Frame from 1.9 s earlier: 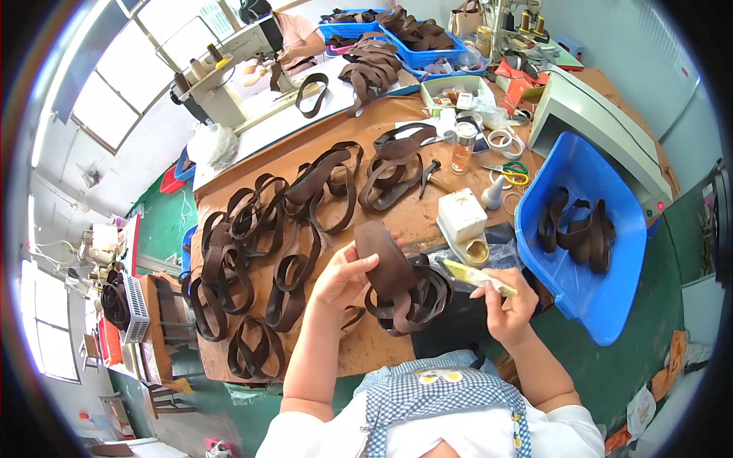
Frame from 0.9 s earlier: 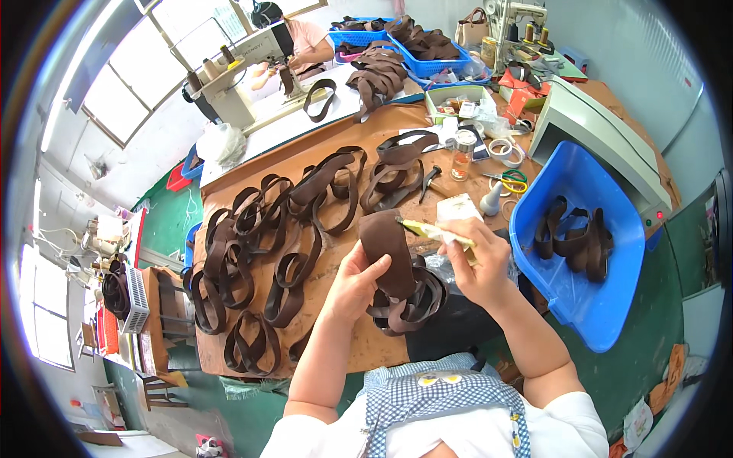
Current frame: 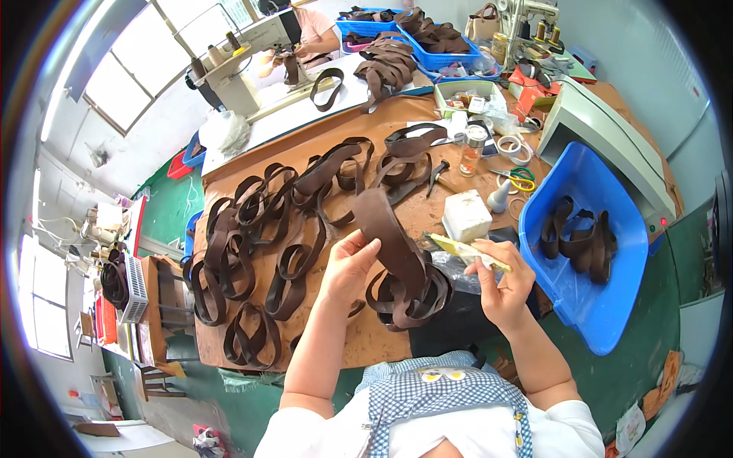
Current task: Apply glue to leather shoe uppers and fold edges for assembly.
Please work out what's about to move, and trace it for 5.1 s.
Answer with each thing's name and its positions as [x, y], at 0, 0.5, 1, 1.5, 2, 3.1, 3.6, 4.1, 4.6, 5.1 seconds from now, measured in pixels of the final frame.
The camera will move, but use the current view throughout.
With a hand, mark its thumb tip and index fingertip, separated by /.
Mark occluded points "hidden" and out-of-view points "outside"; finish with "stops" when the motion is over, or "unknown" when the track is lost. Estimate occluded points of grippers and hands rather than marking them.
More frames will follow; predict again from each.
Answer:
yellow glue brush: [467, 252] [430, 263] [425, 228] [452, 243] [471, 252] [489, 249] [490, 249] [491, 250] [492, 251] [493, 270]
brown leather shoe upper loop: [389, 240] [375, 265] [359, 270] [292, 191] [298, 184] [274, 202] stops
brown leather shoe upper loop: hidden hidden hidden hidden hidden [414, 291] [403, 275] [426, 293] [422, 303] [398, 262]
left hand: [379, 244]/[378, 222] [372, 244]/[377, 227] [364, 248]/[373, 231] [287, 201]/[276, 191] [309, 197]/[311, 195] [396, 297]/[397, 294] [404, 302]/[397, 301] [403, 291]/[385, 275] [395, 307]/[391, 297] [376, 292]/[381, 269]
right hand: [481, 258]/[479, 247] [450, 270]/[440, 260] [452, 246]/[439, 235] [464, 250]/[459, 242] [483, 260]/[479, 251] [491, 252]/[491, 246] [493, 251]/[493, 246] [494, 252]/[494, 247] [494, 252]/[495, 247] [504, 265]/[504, 262]

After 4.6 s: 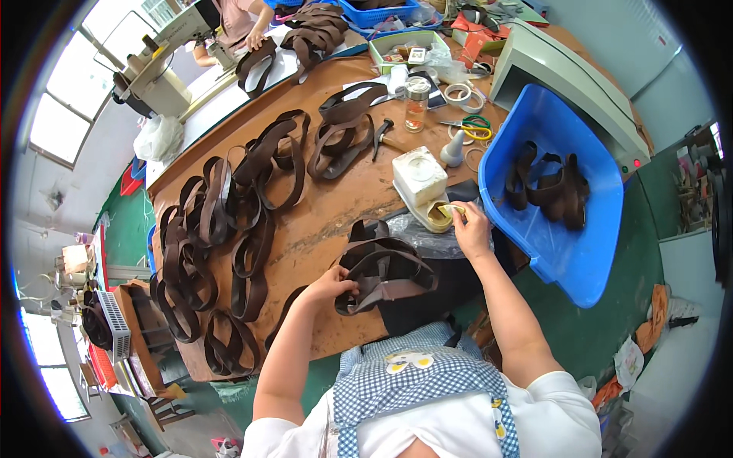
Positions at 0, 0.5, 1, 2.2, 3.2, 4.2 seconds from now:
yellow glue brush: [451, 210] [456, 230] [384, 209] [364, 256] [411, 228] [386, 255]
brown leather shoe upper loop: [386, 276] [341, 248] [304, 222] [314, 241] [337, 237] [325, 252]
left hand: [358, 286]/[352, 275] [323, 287]/[326, 258] [333, 258]/[320, 235] [319, 252]/[304, 224] [343, 259]/[332, 227] [339, 253]/[325, 224]
right hand: [453, 210]/[453, 205] [466, 223]/[466, 219] [404, 209]/[397, 197] [380, 261]/[373, 248] [430, 233]/[425, 218] [402, 256]/[395, 246]

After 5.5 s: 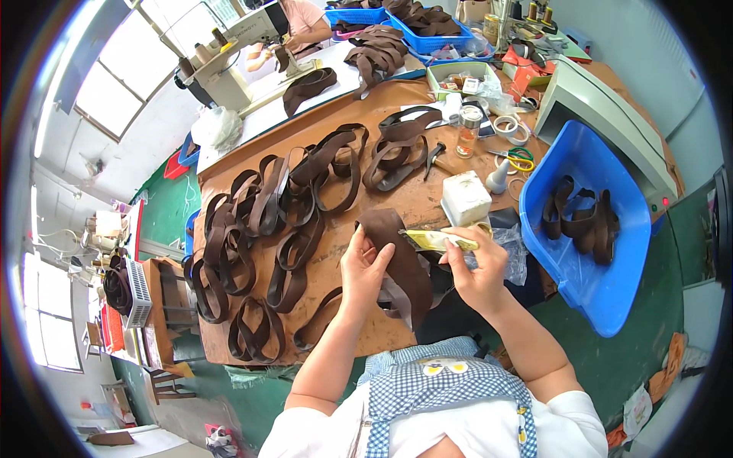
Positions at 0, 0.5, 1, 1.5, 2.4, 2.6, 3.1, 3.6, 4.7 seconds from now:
yellow glue brush: [439, 240] [440, 266] [504, 252] [492, 190] [462, 214] [495, 212] [503, 248] [497, 248] [486, 231]
brown leather shoe upper loop: [397, 261] [383, 262] [383, 155] [441, 194] [412, 218] [407, 182] [391, 136] stops
left hand: [390, 245]/[369, 222] [372, 239]/[365, 225] [367, 165]/[362, 156] [420, 175]/[424, 168] [404, 199]/[411, 188] [386, 169]/[385, 161] [371, 158]/[368, 150] [397, 245]/[389, 234] [401, 277]/[398, 266]
right hand: [454, 243]/[449, 234] [457, 267]/[452, 262] [514, 253]/[511, 248] [506, 196]/[501, 186] [480, 218]/[476, 208] [506, 222]/[504, 214] [514, 251]/[511, 245] [503, 249]/[502, 243] [490, 231]/[490, 226]

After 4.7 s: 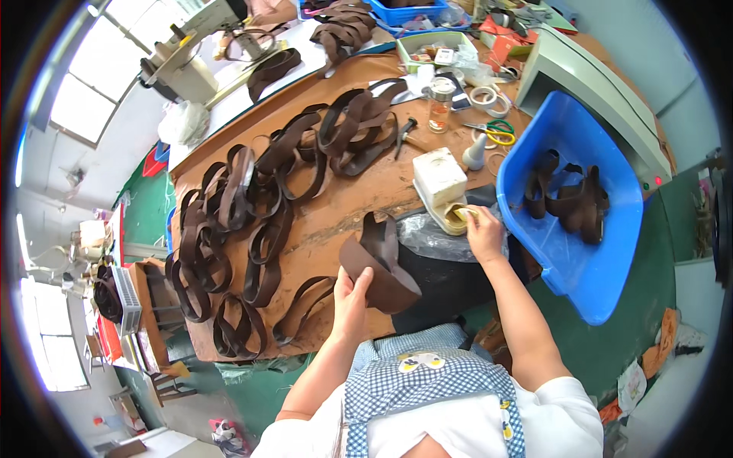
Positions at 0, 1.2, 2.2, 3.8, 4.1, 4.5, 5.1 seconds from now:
yellow glue brush: [463, 213] [400, 244] [433, 243] [467, 215] [463, 222] [399, 217] [367, 277]
brown leather shoe upper loop: [380, 278] [347, 235] [356, 249] [356, 254] [336, 251] [335, 253] [313, 273]
left hand: [369, 270]/[366, 258] [361, 256]/[358, 236] [332, 244]/[344, 230] [341, 260]/[343, 237] [346, 248]/[344, 236] [337, 245]/[343, 244] [314, 247]/[320, 240]
right hand: [467, 213]/[467, 208] [413, 244]/[410, 235] [446, 249]/[445, 237] [470, 216]/[470, 213] [473, 218]/[467, 219] [409, 217]/[406, 209] [383, 279]/[374, 272]

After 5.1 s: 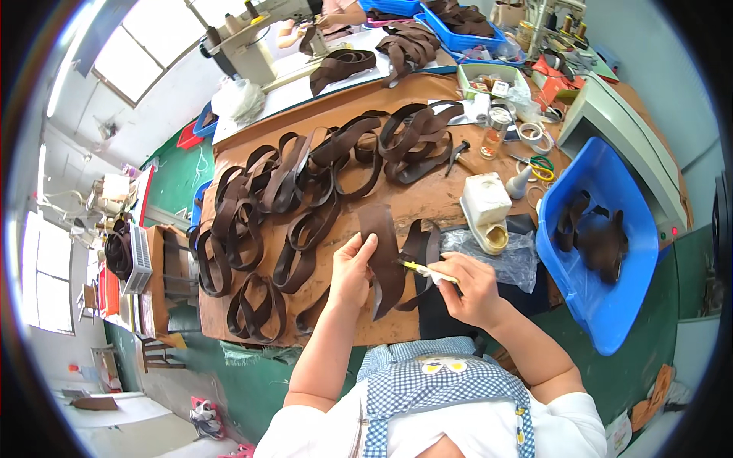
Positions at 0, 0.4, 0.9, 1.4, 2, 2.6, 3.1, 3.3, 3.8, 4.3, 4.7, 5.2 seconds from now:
yellow glue brush: [428, 271] [470, 252] [477, 260] [513, 256] [505, 239] [505, 242] [453, 230] [448, 252] [487, 266] [486, 242] [465, 243] [484, 271]
brown leather shoe upper loop: [381, 258] [329, 242] [270, 246] [290, 251] stops
brown leather shoe upper loop: [419, 254] [419, 254] [419, 254] [419, 254] [413, 263] [399, 232] [403, 224] [399, 229] [410, 243] [422, 244] [415, 243] [422, 257]
left hand: [374, 237]/[380, 233] [331, 245]/[324, 229] [287, 259]/[282, 255] [352, 275]/[346, 268] [428, 300]/[418, 285] [413, 271]/[406, 243] [417, 266]/[409, 239] [412, 259]/[405, 233] [398, 248]/[399, 228] [411, 249]/[408, 225] [413, 251]/[405, 221] [402, 248]/[408, 236]
right hand: [442, 276]/[437, 267] [481, 254]/[477, 249] [486, 259]/[482, 256] [518, 255]/[516, 252] [508, 240]/[509, 234] [514, 237]/[510, 237] [466, 234]/[464, 227] [458, 258]/[459, 246] [498, 272]/[496, 263] [499, 247]/[496, 238] [478, 249]/[475, 239] [496, 275]/[495, 267]

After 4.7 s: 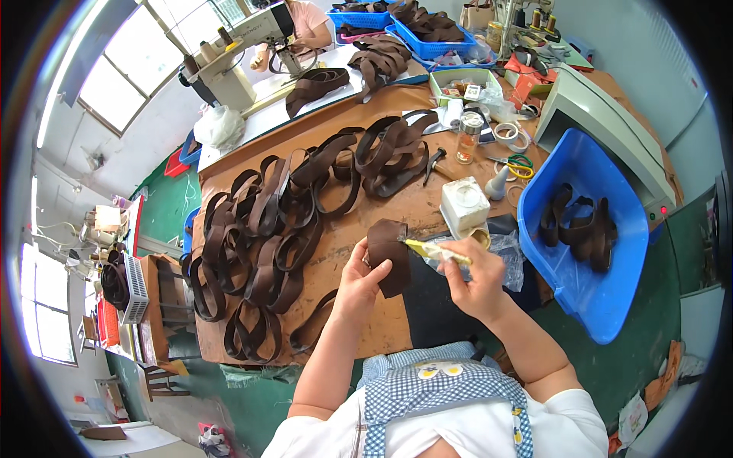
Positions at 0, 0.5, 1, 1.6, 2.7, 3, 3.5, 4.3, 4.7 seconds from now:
yellow glue brush: [435, 251] [462, 275] [486, 238] [455, 248] [485, 270] [516, 289] [530, 331] [520, 289] [488, 239]
brown leather shoe upper loop: [388, 255] [398, 268] [391, 271] [386, 275] [362, 237] [351, 241] stops
brown leather shoe upper loop: [554, 214] [554, 214] [554, 214] [554, 214] [554, 214] [554, 214] [551, 213] [430, 212] [378, 295]
brown leather shoe upper loop: [577, 221] [577, 221] [577, 221] [577, 221] [577, 221] [577, 221] [577, 221] [467, 220] [426, 306]
left hand: [389, 263]/[379, 235] [380, 261]/[385, 249] [381, 277]/[380, 258] [381, 264]/[382, 253] [346, 261]/[344, 258] [366, 264]/[374, 263] [554, 216]/[543, 207] [436, 270]/[429, 252] [397, 324]/[385, 310]
right hand: [450, 255]/[445, 245] [474, 277]/[472, 270] [489, 236]/[490, 234] [467, 244]/[462, 242] [496, 274]/[492, 270] [523, 294]/[521, 289] [530, 336]/[534, 331] [526, 292]/[525, 287] [493, 240]/[493, 237]

